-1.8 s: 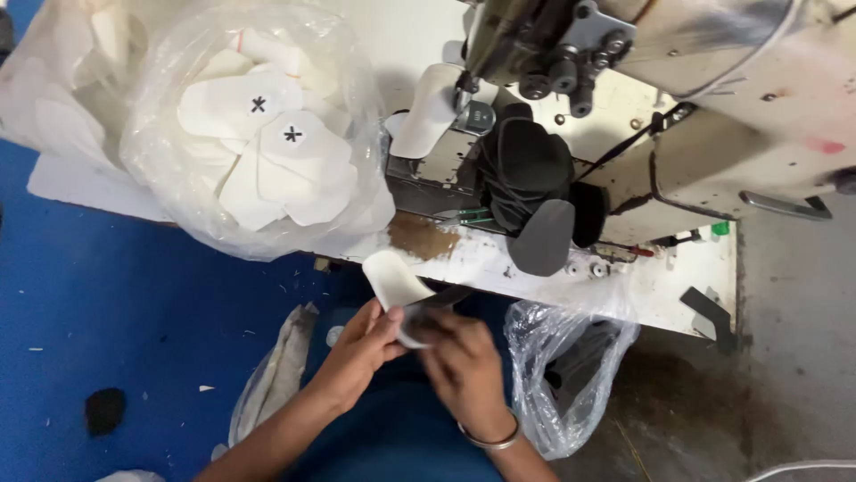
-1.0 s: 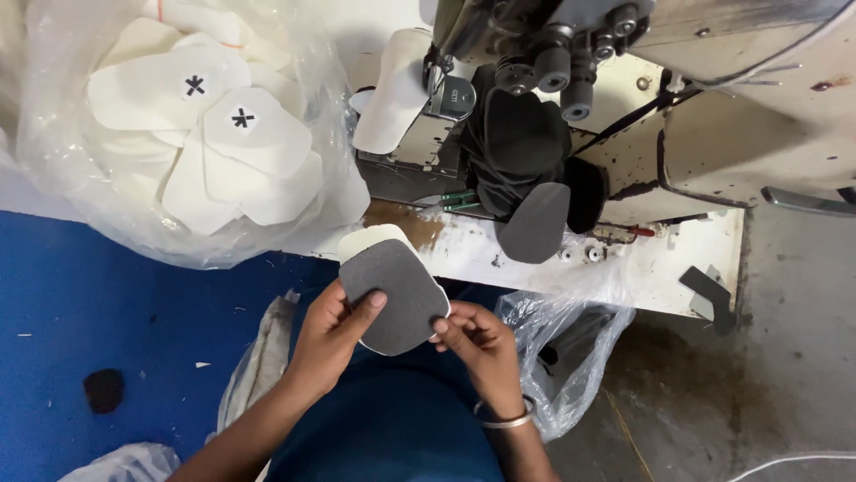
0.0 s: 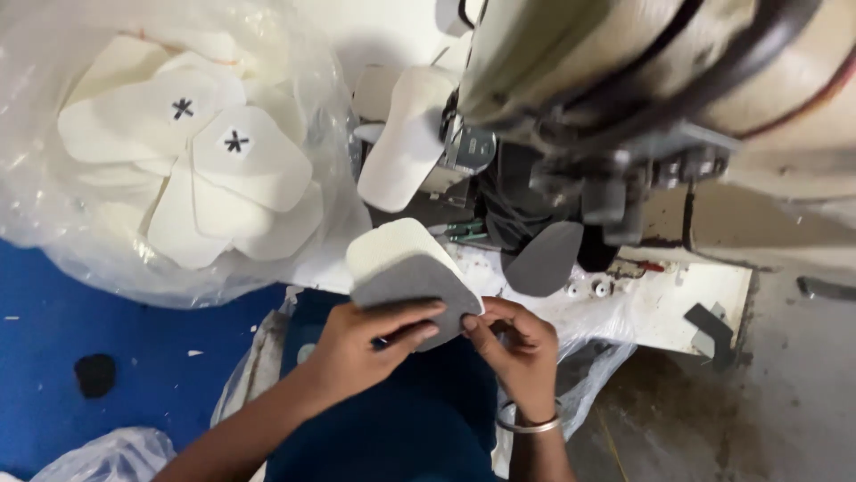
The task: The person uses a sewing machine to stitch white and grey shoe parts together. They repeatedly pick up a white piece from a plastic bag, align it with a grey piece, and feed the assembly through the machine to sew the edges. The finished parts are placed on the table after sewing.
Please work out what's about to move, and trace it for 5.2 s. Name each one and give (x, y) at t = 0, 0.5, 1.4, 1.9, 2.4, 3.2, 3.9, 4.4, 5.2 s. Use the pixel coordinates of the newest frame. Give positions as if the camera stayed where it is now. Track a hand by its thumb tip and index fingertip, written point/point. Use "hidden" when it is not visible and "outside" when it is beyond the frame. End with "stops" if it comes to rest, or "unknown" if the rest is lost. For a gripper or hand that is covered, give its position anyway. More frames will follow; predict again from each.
grey shoe piece: (415, 297) (429, 125) (420, 72) (391, 88) (401, 76) (418, 132) (410, 107) (413, 129) (413, 129)
white shoe piece: (396, 248) (407, 66) (447, 38) (328, 53) (357, 120) (405, 228) (400, 214) (398, 205) (398, 205)
grey shoe piece: (544, 258) (544, 258) (544, 258) (544, 258) (544, 258) (544, 258) (544, 258) (555, 264) (481, 330)
white shoe piece: (251, 158) (251, 158) (251, 158) (251, 158) (251, 158) (251, 158) (251, 158) (251, 158) (268, 151)
left hand: (433, 337)/(443, 309) (433, 185)/(440, 130) (409, 161)/(433, 104) (415, 164)/(409, 108) (435, 147)/(420, 94) (477, 218)/(444, 152) (431, 129)/(419, 87) (419, 258)/(408, 224) (249, 192)/(248, 171)
right hand: (472, 326)/(478, 304) (476, 205)/(495, 185) (501, 284)/(508, 277) (455, 282)/(461, 281) (453, 281)/(461, 276) (746, 302)/(822, 327) (733, 283)/(771, 301) (514, 266)/(553, 260) (484, 352)/(497, 328)

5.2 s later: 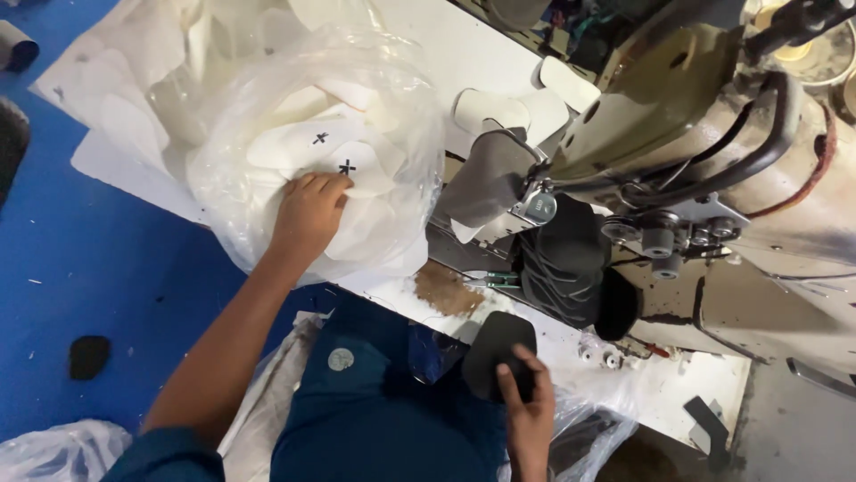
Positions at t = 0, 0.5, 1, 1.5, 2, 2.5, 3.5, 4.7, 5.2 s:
grey shoe piece: (499, 356) (445, 385) (434, 285) (426, 280) (438, 277) hidden hidden hidden hidden
white shoe piece: (353, 177) (454, 326) (442, 330) (437, 328) (436, 325) (444, 323) (507, 147) (473, 165) (492, 147)
left hand: (343, 202)/(348, 186) (431, 326)/(436, 317) (432, 330)/(431, 306) (427, 333)/(422, 298) (429, 329)/(417, 276) (426, 331)/(417, 284) (493, 189)/(515, 164) (490, 209)/(488, 174) (516, 188)/(509, 147)
right hand: (504, 369)/(517, 351) (474, 356)/(467, 348) (465, 365)/(470, 365) (468, 367)/(472, 348) (465, 369)/(470, 348) (471, 368)/(479, 350) (757, 338)/(799, 356) (496, 310)/(500, 308) (500, 308)/(503, 308)

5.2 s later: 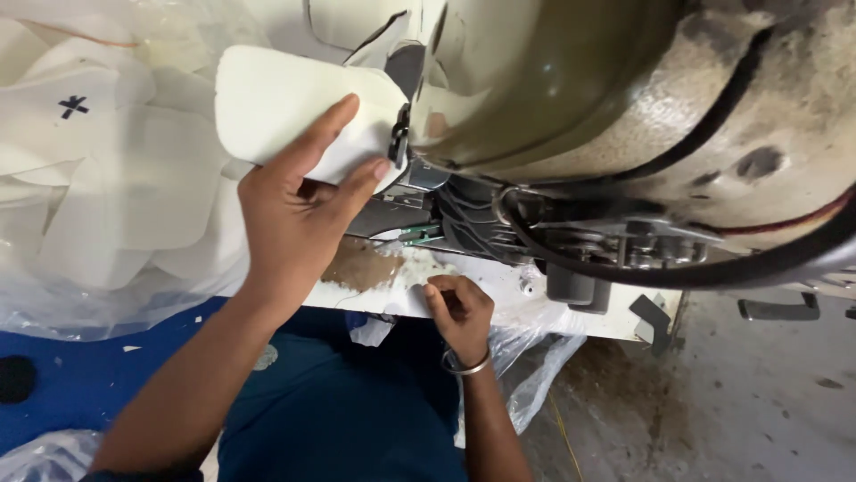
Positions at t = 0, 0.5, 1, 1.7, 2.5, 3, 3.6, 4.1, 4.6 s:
white shoe piece: (313, 118) (316, 162) (351, 130) (342, 137) stops
grey shoe piece: hidden hidden hidden hidden (348, 304) (335, 369) (372, 356) (391, 360) (339, 316)
white shoe piece: hidden hidden hidden hidden hidden hidden (314, 403) (338, 372) (342, 375)
left hand: (380, 166)/(353, 103) (390, 218)/(355, 158) (374, 204)/(374, 162) (406, 284)/(415, 252) (336, 322)/(351, 315) outside (253, 406)/(251, 380) (321, 381)/(317, 330) (326, 382)/(316, 326)
right hand: (428, 285)/(433, 282) (697, 285)/(757, 310) (669, 280)/(726, 305) (476, 183)/(493, 161) (351, 352)/(364, 328) (341, 385)/(350, 359) (377, 376)/(359, 371) (381, 403)/(378, 393) (397, 388)/(409, 387)

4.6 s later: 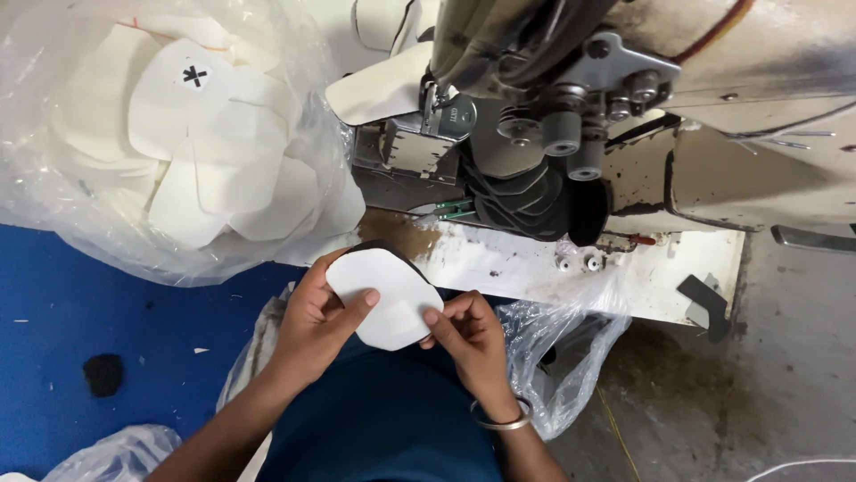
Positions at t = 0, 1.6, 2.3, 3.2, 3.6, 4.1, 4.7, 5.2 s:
white shoe piece: (384, 299) (393, 77) (380, 76) (367, 81) (362, 107) (374, 116) (388, 87) (385, 86)
left hand: (372, 296)/(363, 254) (398, 111)/(414, 65) (403, 127)/(409, 61) (411, 109)/(401, 66) (404, 136)/(390, 97) (431, 167)/(392, 104) (441, 142)/(413, 84) (392, 230)/(394, 201)
right hand: (432, 316)/(442, 317) (693, 216)/(760, 224) (509, 240)/(519, 234) (453, 241)/(459, 244) (449, 245)/(456, 247) (715, 219)/(777, 236) (685, 234)/(746, 247) (467, 147)/(492, 124)

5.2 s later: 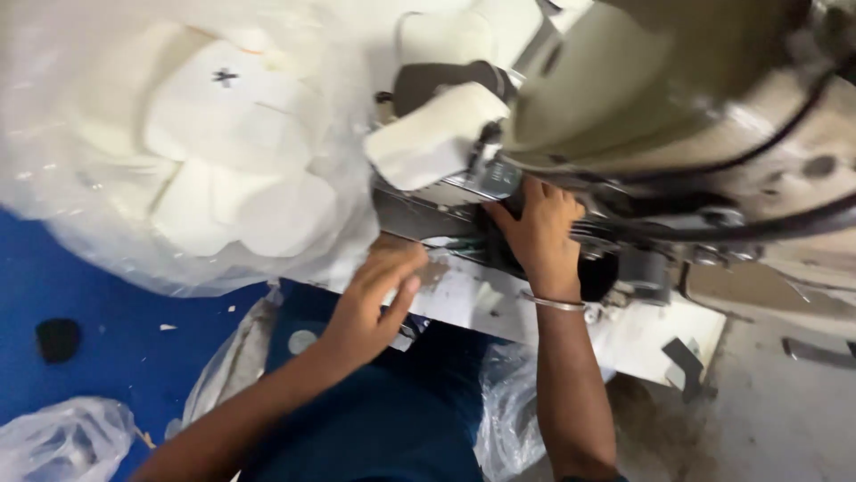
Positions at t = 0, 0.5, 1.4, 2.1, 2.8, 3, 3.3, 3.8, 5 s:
grey shoe piece: hidden hidden (550, 200) (408, 323) (389, 329) (384, 329) (384, 329) (380, 330) (428, 134)
white shoe piece: hidden hidden (200, 277) (377, 284) (369, 271) (365, 266) (364, 265) (348, 269) (433, 48)
left hand: (413, 284)/(419, 254) (283, 226)/(245, 176) (224, 276)/(208, 254) (387, 332)/(388, 298) (349, 315)/(349, 294) (344, 312)/(345, 290) (345, 312)/(343, 287) (345, 318)/(334, 276) (424, 182)/(453, 126)
right hand: (498, 199)/(527, 180) (522, 195)/(525, 178) (564, 196)/(563, 190) (404, 376)/(404, 353) (432, 349)/(439, 331) (425, 355)/(428, 345) (428, 353)/(436, 357) (419, 363)/(431, 334) (658, 320)/(721, 326)

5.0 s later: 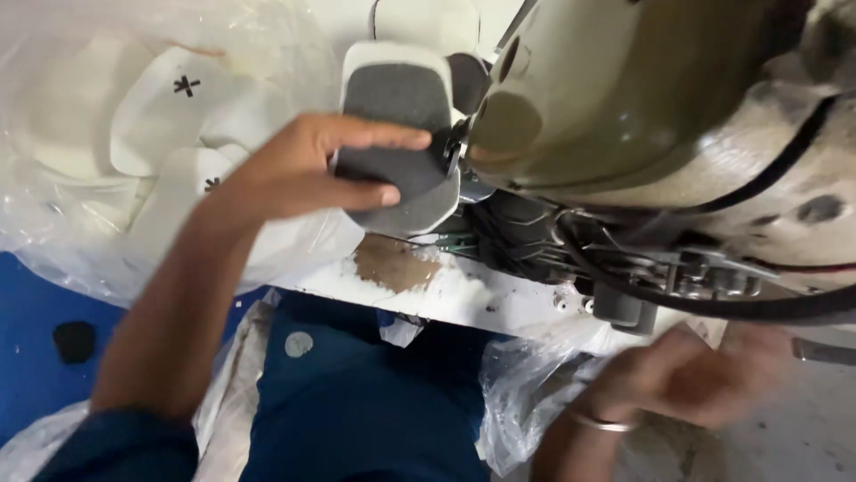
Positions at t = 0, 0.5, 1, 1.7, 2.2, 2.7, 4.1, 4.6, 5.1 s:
grey shoe piece: (397, 147) (391, 134) (367, 144) (372, 154) (366, 162) (370, 184) (411, 147) stops
white shoe piece: (395, 55) (395, 40) (290, 93) (283, 152) (285, 195) (323, 260) (380, 209) stops
grey shoe piece: hidden hidden hidden hidden hidden hidden hidden (633, 264) (403, 362)
left hand: (396, 199)/(424, 137) (376, 191)/(417, 129) (390, 200)/(398, 145) (413, 196)/(398, 130) (406, 219)/(389, 173) (425, 256)/(399, 201) (445, 278)/(450, 259) (517, 254)/(518, 219) (370, 345)/(361, 304)
right hand: (652, 332)/(719, 338) (683, 347)/(709, 353) (451, 299)/(459, 296) (453, 298)/(461, 299) (452, 300)/(459, 301) (731, 337)/(799, 355) (550, 207)/(551, 197) (662, 300)/(664, 288) (436, 357)/(436, 341)

